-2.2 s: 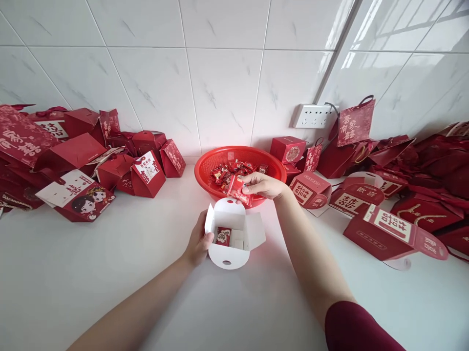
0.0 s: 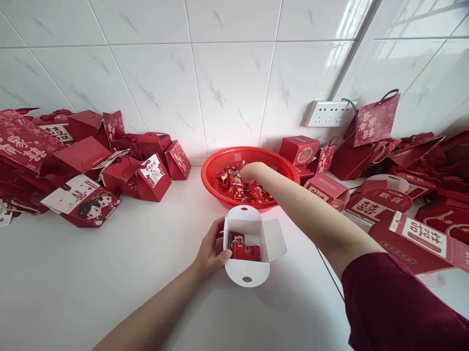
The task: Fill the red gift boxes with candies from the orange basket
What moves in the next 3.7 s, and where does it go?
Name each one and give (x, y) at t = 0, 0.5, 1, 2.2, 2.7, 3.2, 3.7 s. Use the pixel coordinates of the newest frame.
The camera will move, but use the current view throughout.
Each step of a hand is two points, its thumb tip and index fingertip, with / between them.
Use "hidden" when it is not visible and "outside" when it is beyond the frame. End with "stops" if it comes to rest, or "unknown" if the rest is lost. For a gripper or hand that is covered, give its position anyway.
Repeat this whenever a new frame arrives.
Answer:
small red gift box with gold emblem: (245, 248) (246, 247) (245, 247) (246, 252) (247, 260) (245, 249) (246, 252)
left hand: (231, 252)/(232, 219) (231, 251)/(233, 218) (230, 252)/(232, 219) (238, 272)/(222, 226) (239, 297)/(227, 234) (227, 252)/(225, 221) (230, 254)/(237, 232)

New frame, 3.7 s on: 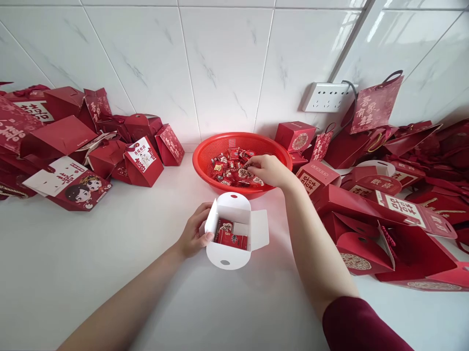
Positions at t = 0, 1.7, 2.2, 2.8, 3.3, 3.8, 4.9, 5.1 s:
orange-red wrapped candy: hidden hidden hidden hidden hidden (248, 184) (233, 227) (233, 227)
left hand: (215, 234)/(224, 214) (215, 246)/(221, 219) (212, 244)/(218, 224) (214, 241)/(214, 229) (213, 240)/(215, 229) (219, 249)/(222, 225) (220, 238)/(223, 218) (220, 237)/(220, 217)

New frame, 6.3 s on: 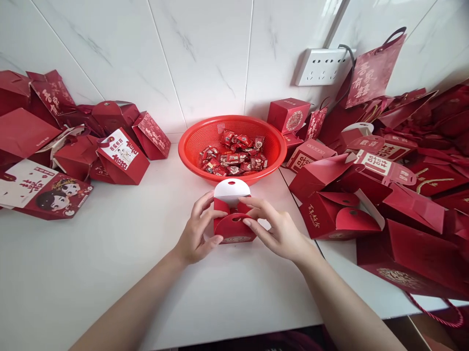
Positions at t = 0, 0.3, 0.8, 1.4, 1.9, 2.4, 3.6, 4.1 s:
small red gift box with gold emblem: (234, 218) (234, 221) (235, 222) (228, 221) (135, 187) hidden (102, 191) (102, 191)
left hand: (222, 237)/(227, 216) (225, 240)/(211, 199) (223, 237)/(228, 213) (222, 241)/(225, 216) (142, 197)/(120, 182) unknown
right hand: (247, 225)/(240, 201) (248, 221)/(252, 181) (246, 225)/(235, 220) (255, 220)/(247, 217) (246, 233)/(240, 234) (241, 243)/(234, 247) (269, 165)/(258, 159) (369, 193)/(369, 186)

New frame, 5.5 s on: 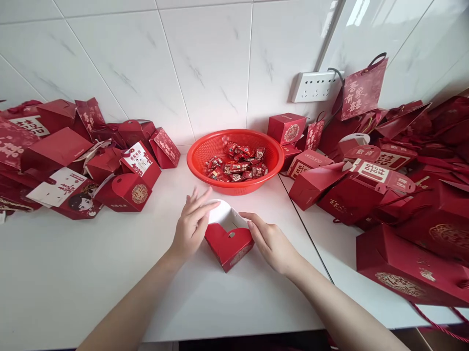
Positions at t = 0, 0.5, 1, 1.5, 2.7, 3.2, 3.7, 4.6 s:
small red gift box with gold emblem: (229, 237) (230, 238) (237, 238) (233, 234) (236, 224) (234, 223) stops
left hand: (207, 212)/(219, 202) (212, 217)/(224, 203) (218, 234)/(228, 237) (206, 236)/(206, 246) (212, 235)/(206, 188) (211, 228)/(217, 206) unknown
right hand: (251, 222)/(240, 214) (249, 225)/(239, 212) (261, 235)/(256, 250) (256, 244)/(250, 242) (274, 187)/(269, 182) (247, 180)/(241, 170) (242, 178)/(236, 167) (237, 164)/(237, 167)

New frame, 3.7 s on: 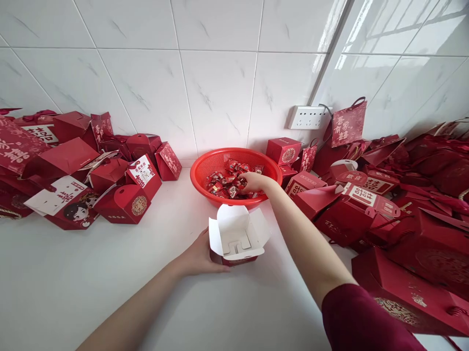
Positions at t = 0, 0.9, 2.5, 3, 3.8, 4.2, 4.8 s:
small red gift box with gold emblem: (235, 239) (235, 237) (235, 238) (236, 238) (236, 237) (242, 253) (237, 238)
dark red candy packet: hidden (237, 188) (239, 244) stops
small red and white candy packet: hidden hidden hidden hidden (236, 188) (244, 181) (226, 244)
right hand: (244, 195)/(238, 184) (242, 183)/(242, 185) (221, 182)/(223, 180) (228, 201)/(218, 189) (243, 186)/(244, 188) (257, 179)/(250, 178) (242, 195)/(242, 197)

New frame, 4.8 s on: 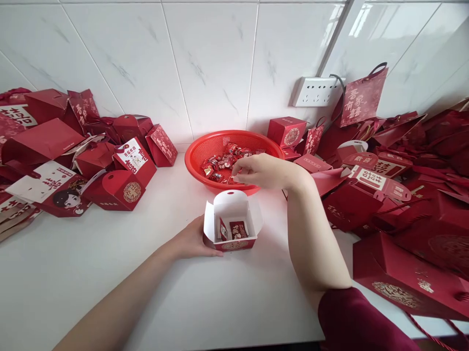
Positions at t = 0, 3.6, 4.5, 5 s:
small red and white candy packet: (223, 229) (223, 229) (222, 234) (221, 238)
orange-red wrapped candy: hidden hidden (225, 179) (235, 177)
right hand: (237, 178)/(237, 181) (212, 187)/(206, 188) (230, 180)/(222, 173) (241, 179)/(229, 174)

